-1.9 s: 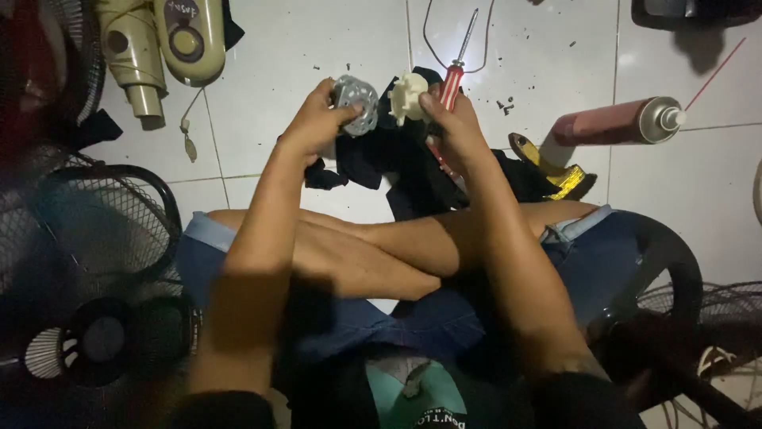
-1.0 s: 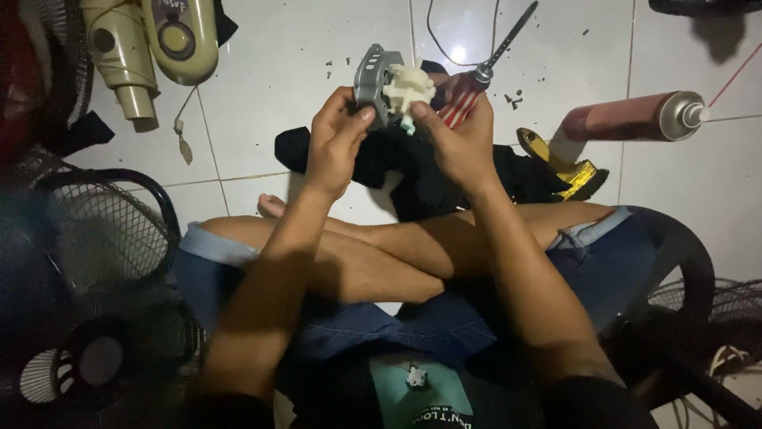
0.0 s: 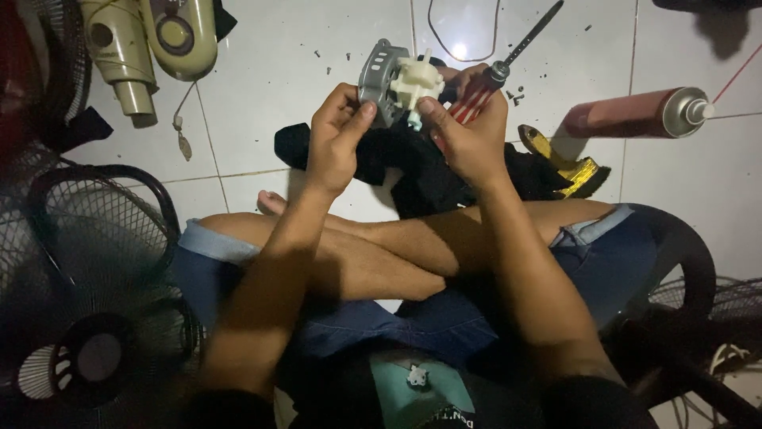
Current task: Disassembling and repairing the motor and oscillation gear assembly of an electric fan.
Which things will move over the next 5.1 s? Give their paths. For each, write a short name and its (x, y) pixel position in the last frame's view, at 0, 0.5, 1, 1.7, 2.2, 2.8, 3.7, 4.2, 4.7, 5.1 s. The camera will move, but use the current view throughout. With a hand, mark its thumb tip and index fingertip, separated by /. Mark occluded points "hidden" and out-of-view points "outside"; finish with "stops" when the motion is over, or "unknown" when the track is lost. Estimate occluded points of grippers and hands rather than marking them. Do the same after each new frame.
gray metal motor end cover: (377, 81) (377, 82) (376, 90) (380, 94) (378, 92) (380, 90) (385, 91) (391, 89) (391, 89) (382, 86)
white plastic oscillation gearbox: (416, 85) (415, 84) (418, 94) (415, 97) (414, 92) (415, 95) (412, 101) (406, 106) (406, 106) (449, 80)
red striped-handle screwdriver: (486, 83) (486, 82) (489, 89) (480, 94) (482, 87) (484, 91) (478, 94) (461, 121) (463, 126) (531, 92)
left hand: (370, 109)/(375, 109) (372, 107)/(375, 105) (357, 97)/(368, 89) (374, 110)/(378, 80) (375, 107)/(379, 79) (379, 110)/(383, 85) (377, 113)/(381, 81) (364, 114)/(381, 83) (362, 113)/(377, 84) (352, 110)/(360, 88)
right hand: (425, 105)/(452, 92) (422, 102)/(440, 89) (427, 114)/(439, 84) (421, 116)/(439, 91) (420, 110)/(435, 86) (420, 113)/(435, 89) (411, 123)/(433, 91) (397, 126)/(444, 103) (399, 128)/(435, 104) (465, 93)/(498, 97)

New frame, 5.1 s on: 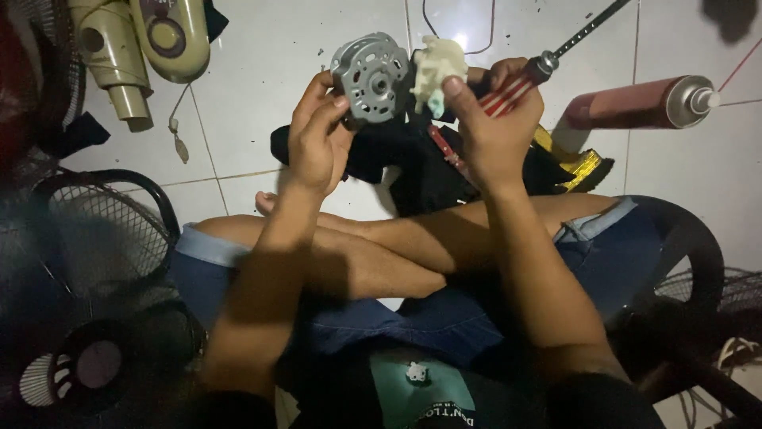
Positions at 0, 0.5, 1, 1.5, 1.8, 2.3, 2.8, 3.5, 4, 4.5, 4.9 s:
gray metal motor end cover: (370, 80) (367, 77) (365, 76) (378, 77) (380, 76) (378, 73) (380, 76) (381, 79) (386, 83) (383, 81) (378, 75)
white plastic oscillation gearbox: (439, 72) (439, 73) (438, 75) (423, 76) (423, 77) (431, 79) (420, 78) (420, 77) (426, 75) stops
red striped-handle screwdriver: (524, 81) (521, 77) (518, 71) (509, 87) (511, 86) (512, 71) (511, 84) (510, 84) (514, 76) stops
left hand: (341, 107)/(347, 83) (338, 114)/(344, 84) (333, 107)/(340, 85) (379, 125)/(365, 113) (384, 125)/(369, 118) (381, 124)/(363, 118) (387, 129)/(371, 123) (388, 131)/(371, 125) (395, 138)/(380, 131) (394, 136)/(381, 127) (383, 125)/(364, 122)
right hand: (456, 84)/(490, 88) (458, 86)/(486, 85) (470, 84)/(483, 87) (436, 98)/(476, 93) (437, 99)/(476, 93) (460, 91)/(479, 92) (441, 101)/(478, 93) (439, 97)/(478, 93) (446, 94)/(478, 91) (445, 96)/(475, 89) (451, 92)/(479, 87)

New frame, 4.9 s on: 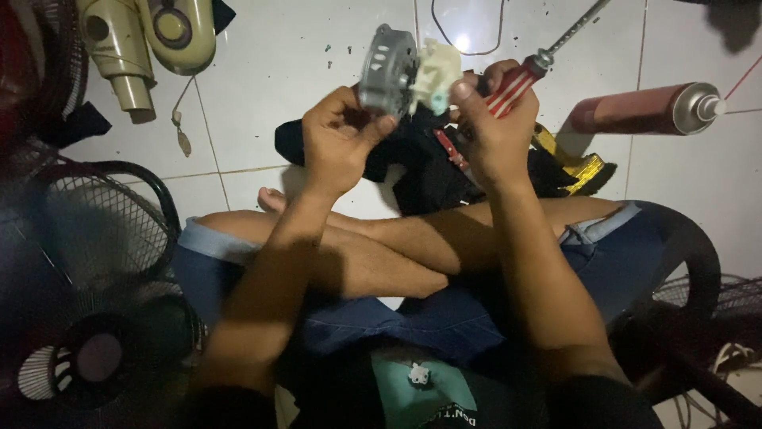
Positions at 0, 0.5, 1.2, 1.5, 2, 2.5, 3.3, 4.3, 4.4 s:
gray metal motor end cover: (388, 73) (376, 77) (380, 81) (383, 94) (379, 107) (374, 105) (372, 96) stops
white plastic oscillation gearbox: (437, 74) (457, 71) (450, 80) (448, 81) (457, 84) (459, 84) (451, 85) (461, 73) (459, 73)
red striped-handle screwdriver: (526, 74) (544, 67) (529, 63) (520, 60) (516, 56) (513, 57) (504, 60) (546, 60) (546, 59)
left hand: (392, 123)/(373, 120) (338, 90)/(349, 70) (363, 105)/(364, 67) (376, 101)/(375, 74) (343, 85)/(369, 101) (351, 83)/(370, 84) (332, 84)/(362, 85) (331, 91)/(355, 75) (330, 91)/(355, 77)
right hand: (460, 92)/(489, 88) (490, 86)/(505, 83) (490, 89)/(480, 83) (489, 70)/(482, 77) (497, 84)/(472, 75) (494, 84)/(466, 73) (492, 72)/(463, 88) (503, 76)/(513, 70) (500, 74)/(513, 68)

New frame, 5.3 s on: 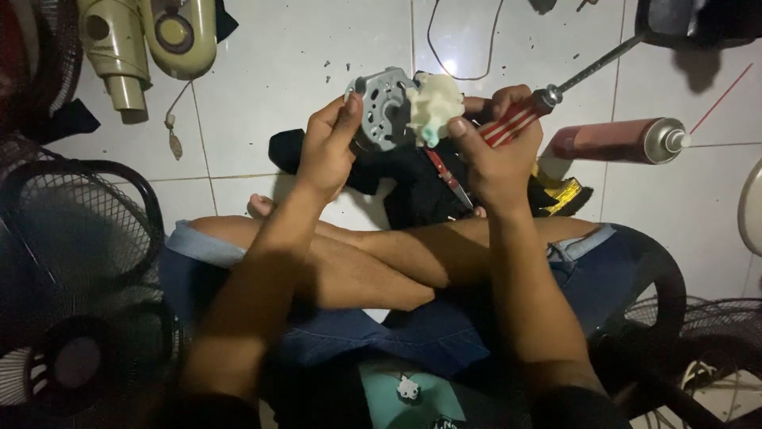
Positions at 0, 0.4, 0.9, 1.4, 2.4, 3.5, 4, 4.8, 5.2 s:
white plastic oscillation gearbox: (435, 105) (421, 108) (421, 105) (415, 117) (416, 117) (431, 101) (429, 104) (442, 99) (445, 99)
red striped-handle screwdriver: (529, 111) (510, 118) (511, 115) (503, 118) (497, 124) (518, 112) (512, 110) (527, 109) (533, 107)
left hand: (352, 93)/(373, 120) (370, 109)/(381, 138) (377, 112)/(381, 147) (372, 108)/(376, 145) (373, 111)/(381, 138) (382, 123)/(397, 124) (388, 125)/(399, 125) (369, 110)/(389, 113) (359, 98)/(383, 111)
right hand: (457, 123)/(499, 114) (433, 129)/(482, 122) (435, 124)/(480, 118) (429, 134)/(473, 125) (429, 140)/(471, 127) (446, 118)/(487, 117) (445, 125)/(486, 115) (457, 117)/(498, 114) (462, 113)/(503, 109)

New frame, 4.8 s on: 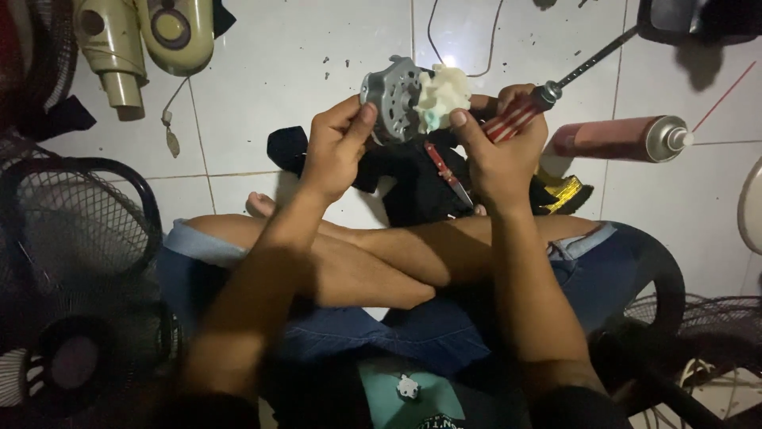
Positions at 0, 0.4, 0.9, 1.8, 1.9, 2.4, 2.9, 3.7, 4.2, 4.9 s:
gray metal motor end cover: (391, 102) (388, 103) (384, 116) (383, 126) (382, 127) (384, 133) (393, 129) (393, 106) (399, 106) (289, 54)
white plastic oscillation gearbox: (443, 95) (448, 95) (457, 97) (416, 128) (415, 128) (407, 138) (405, 142) (394, 132) (398, 124) (287, 68)
red striped-handle screwdriver: (530, 106) (536, 104) (552, 97) (500, 123) (499, 124) (481, 134) (470, 136) (500, 107) (481, 105) (494, 92)
left hand: (369, 106)/(389, 109) (359, 95)/(383, 108) (337, 90)/(368, 105) (365, 101)/(382, 125) (365, 99)/(383, 126) (369, 102)/(386, 123) (384, 113)/(399, 113) (374, 122)/(383, 102) (373, 107)/(387, 106) (263, 60)/(282, 43)
right hand: (459, 114)/(500, 111) (464, 110)/(505, 106) (482, 117)/(516, 101) (428, 142)/(472, 127) (427, 145)/(468, 129) (417, 159)/(454, 141) (412, 167)/(454, 137) (435, 133)/(467, 106) (423, 140)/(450, 120) (442, 101)/(452, 103)

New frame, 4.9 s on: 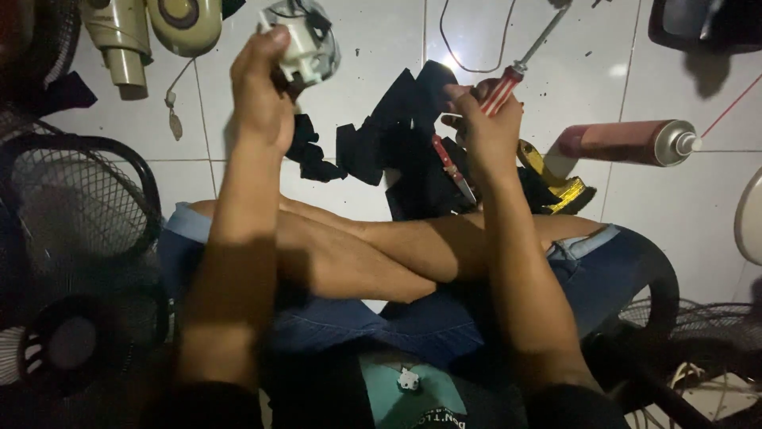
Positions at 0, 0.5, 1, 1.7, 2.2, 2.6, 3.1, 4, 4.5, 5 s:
gray metal motor end cover: (302, 38) (374, 104) stops
white plastic oscillation gearbox: (300, 52) (377, 111) (370, 109) stops
red striped-handle screwdriver: (505, 86) (459, 91) (464, 89) (473, 88) (480, 81) (496, 75) (486, 78) (485, 80) (419, 106) (372, 108)
small dark screw: (335, 62) (335, 62) (335, 62) (335, 62) (341, 92) (346, 113) (353, 106) (358, 105) hidden hidden
left hand: (275, 44)/(293, 28) (393, 97)/(366, 92) (383, 103)/(358, 91) (332, 77)/(330, 62) (349, 62)/(351, 57) (339, 118)/(342, 110) (349, 116)/(352, 110) (355, 114)/(354, 106) (355, 114)/(356, 105) (360, 111)/(365, 101)
right hand: (452, 93)/(462, 96) (423, 104)/(434, 106) (428, 97)/(439, 100) (441, 99)/(449, 103) (457, 101)/(463, 91) (470, 91)/(477, 87) (460, 99)/(468, 91) (459, 101)/(466, 93) (430, 131)/(437, 92) (376, 111)/(377, 102)

